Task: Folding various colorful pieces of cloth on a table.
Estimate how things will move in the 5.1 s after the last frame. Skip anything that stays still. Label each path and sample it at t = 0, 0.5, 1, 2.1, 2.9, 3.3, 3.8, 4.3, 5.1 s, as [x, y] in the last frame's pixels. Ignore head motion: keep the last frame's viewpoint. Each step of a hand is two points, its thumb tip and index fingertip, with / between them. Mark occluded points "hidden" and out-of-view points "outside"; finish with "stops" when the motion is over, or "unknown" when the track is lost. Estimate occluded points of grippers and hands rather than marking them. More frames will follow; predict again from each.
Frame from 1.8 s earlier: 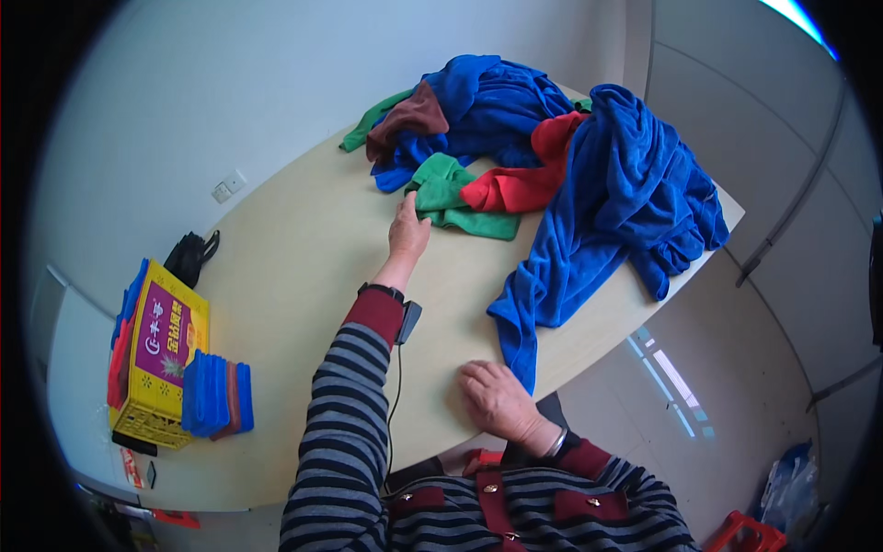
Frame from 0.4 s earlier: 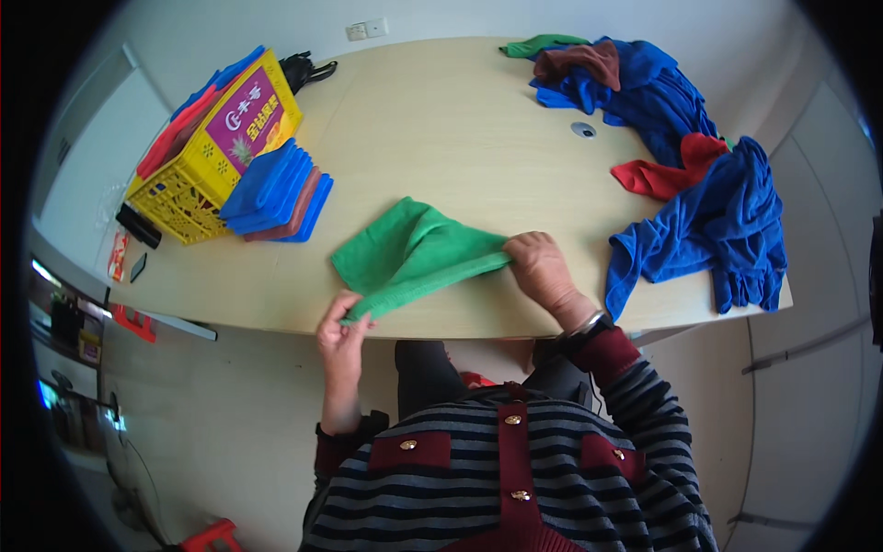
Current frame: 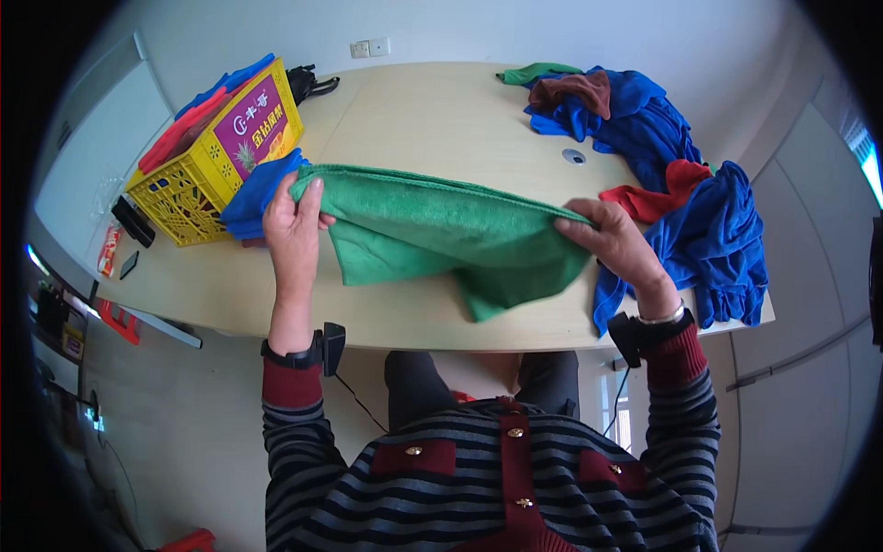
green square microfiber cloth: [444, 237] [485, 253] [492, 290] [492, 301] [508, 211] [518, 209] [506, 128] [482, 253] [473, 272]
left hand: [318, 182]/[319, 175] [402, 161]/[405, 151] [493, 243]/[486, 237] [488, 271]/[480, 260] [335, 174]/[325, 167] [338, 133]/[332, 113] [383, 62]/[381, 58] [390, 314]/[388, 304] [470, 316]/[477, 293]
right hand: [557, 221]/[560, 225] [592, 258]/[595, 254] [514, 248]/[508, 244] [509, 266]/[510, 253] [706, 147]/[694, 135] [719, 157]/[709, 144] [647, 86]/[640, 82] [569, 313]/[570, 307] [505, 322]/[507, 301]

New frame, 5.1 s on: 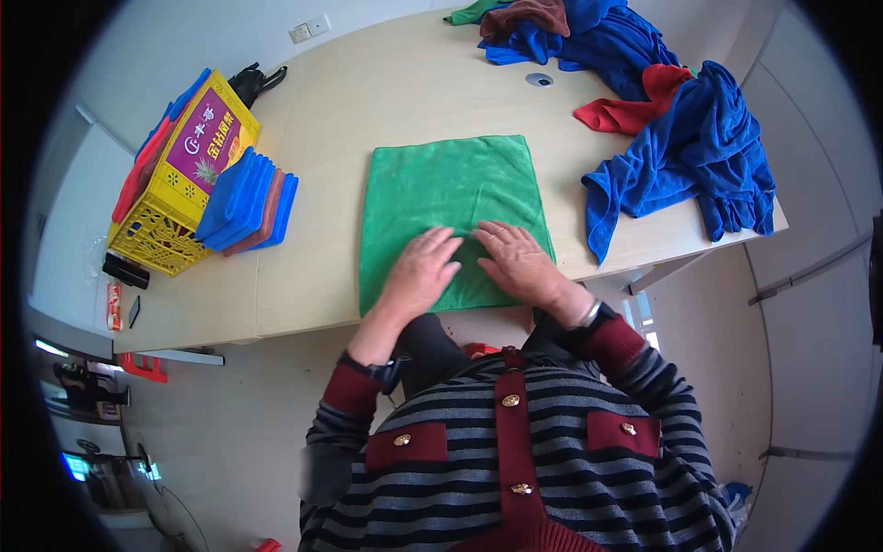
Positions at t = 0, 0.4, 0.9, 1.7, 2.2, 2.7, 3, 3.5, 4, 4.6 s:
left hand: [451, 268]/[454, 242] [404, 280]/[387, 246] [410, 236]/[395, 204] [420, 181]/[409, 154] [379, 179]/[364, 161] [439, 273]/[418, 239] [413, 276]/[391, 249] [365, 313]/[354, 291] [369, 327]/[365, 310] [365, 325]/[363, 312]
right hand: [489, 267]/[486, 244] [513, 255]/[521, 213] [488, 216]/[497, 178] [478, 167]/[489, 136] [501, 158]/[511, 132] [494, 250]/[480, 213] [536, 232]/[523, 201] [542, 294]/[531, 256] [555, 299]/[535, 270] [556, 299]/[538, 274]

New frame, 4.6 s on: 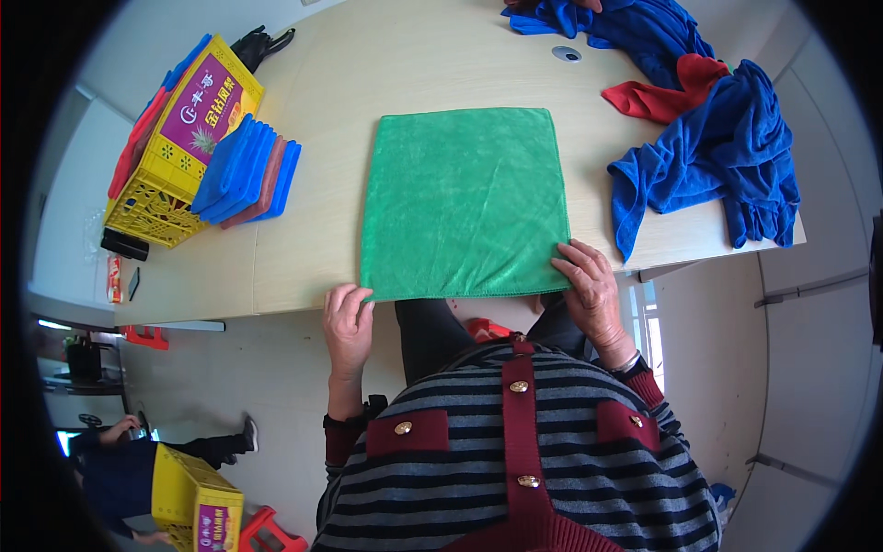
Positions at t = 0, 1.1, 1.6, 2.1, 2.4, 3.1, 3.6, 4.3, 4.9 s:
green square microfiber cloth: [465, 201] [454, 204] [438, 217] [419, 226] [458, 240] [454, 204] [470, 161] [458, 117] [434, 152]
left hand: [368, 304]/[366, 290] [411, 299]/[400, 270] [455, 319]/[455, 301] [400, 326]/[398, 316] [410, 343]/[407, 335] [358, 227]/[353, 238] [389, 180]/[366, 173] [391, 145]/[369, 128] [361, 159]/[345, 140]
right hand: [575, 288]/[558, 261] [541, 297]/[528, 280] [530, 266]/[511, 247] [559, 206]/[543, 193] [599, 241]/[591, 234] [512, 135]/[514, 135] [537, 102]/[540, 96] [534, 83]/[532, 70] [528, 97]/[525, 79]

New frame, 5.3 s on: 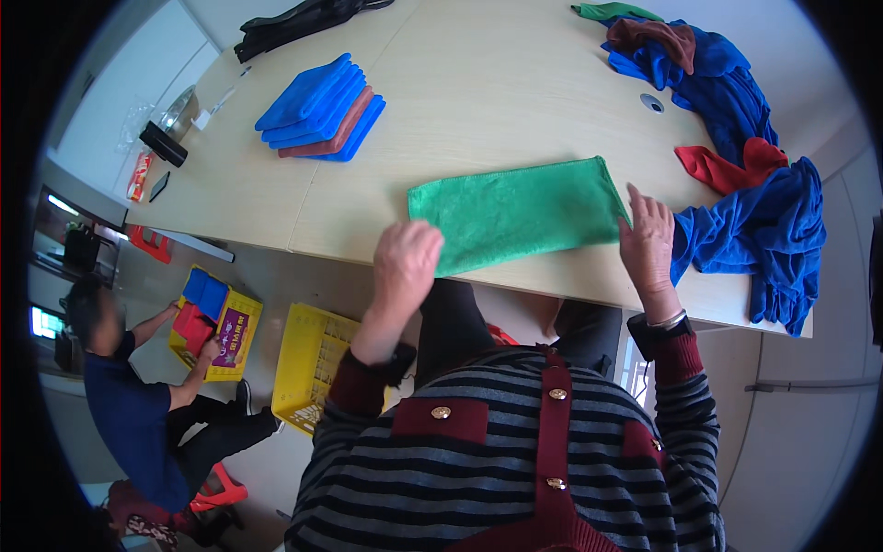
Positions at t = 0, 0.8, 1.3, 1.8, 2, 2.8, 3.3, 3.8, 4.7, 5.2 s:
green square microfiber cloth: [517, 214] [517, 214] [517, 214] [517, 214] [517, 214] [517, 214] [517, 214] [517, 214] [503, 231] [496, 232]
left hand: [443, 241]/[439, 234] [412, 180]/[413, 182] [352, 291]/[351, 293] [449, 237]/[449, 211] [470, 235]/[457, 202] [477, 229]/[462, 192] [456, 242]/[434, 204] [430, 239]/[402, 226] [415, 226]/[401, 201] [406, 215]/[382, 175]
right hand: [620, 221]/[629, 188] [521, 297]/[520, 246] [521, 298]/[518, 248] [476, 254]/[478, 218] [481, 247]/[488, 209] [537, 210]/[543, 172] [572, 216]/[583, 177] [575, 217]/[582, 182] [533, 223]/[540, 186] [481, 219]/[489, 183]

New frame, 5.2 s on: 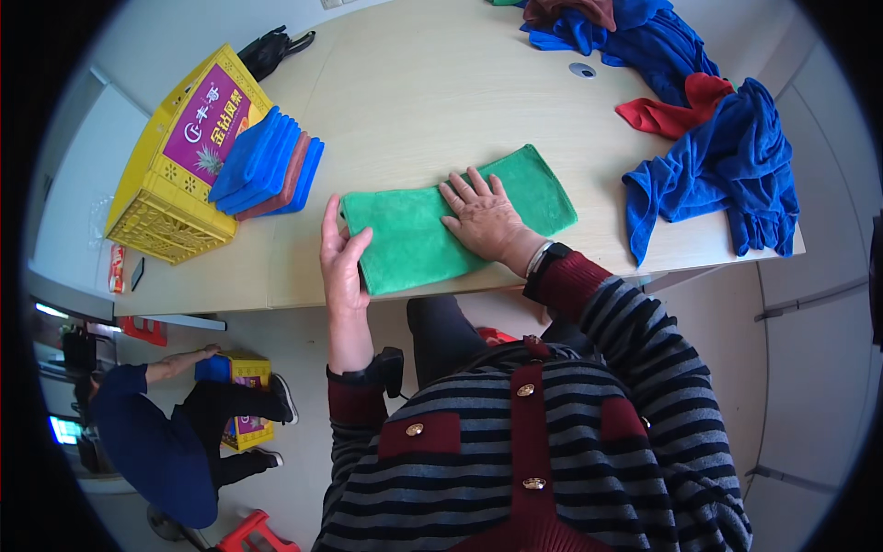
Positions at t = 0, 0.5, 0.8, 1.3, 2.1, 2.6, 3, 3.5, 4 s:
green square microfiber cloth: [459, 221] [502, 198] stops
left hand: [369, 227]/[341, 196] [494, 151]/[474, 112] [534, 167]/[520, 126] [480, 186]/[475, 170] [505, 234]/[476, 186] [518, 221]/[487, 174] [522, 236]/[491, 185] [528, 242]/[496, 193] [414, 290]/[419, 296]
right hand: [446, 220]/[446, 184] [484, 290]/[479, 251] [490, 310]/[484, 267] [500, 306]/[491, 267] [526, 178]/[533, 150] [506, 199]/[508, 163] [506, 197]/[509, 161] [517, 197]/[523, 161] [486, 211]/[493, 174]

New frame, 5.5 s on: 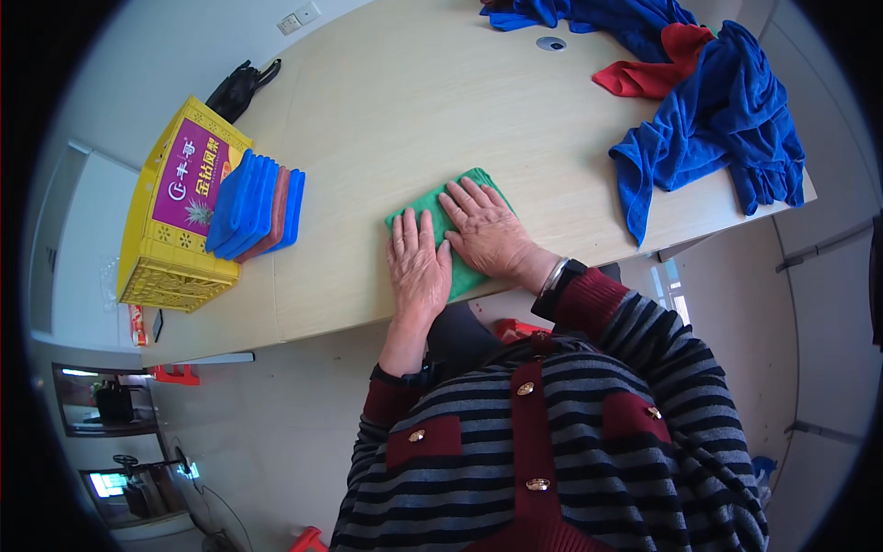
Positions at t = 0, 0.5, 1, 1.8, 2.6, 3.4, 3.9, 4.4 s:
left hand: [446, 245]/[423, 215] [462, 237]/[437, 205] [468, 259]/[442, 223] [458, 244]/[427, 211] [465, 246]/[436, 211] [476, 245]/[443, 209] [477, 242]/[442, 208] [469, 233]/[438, 205]

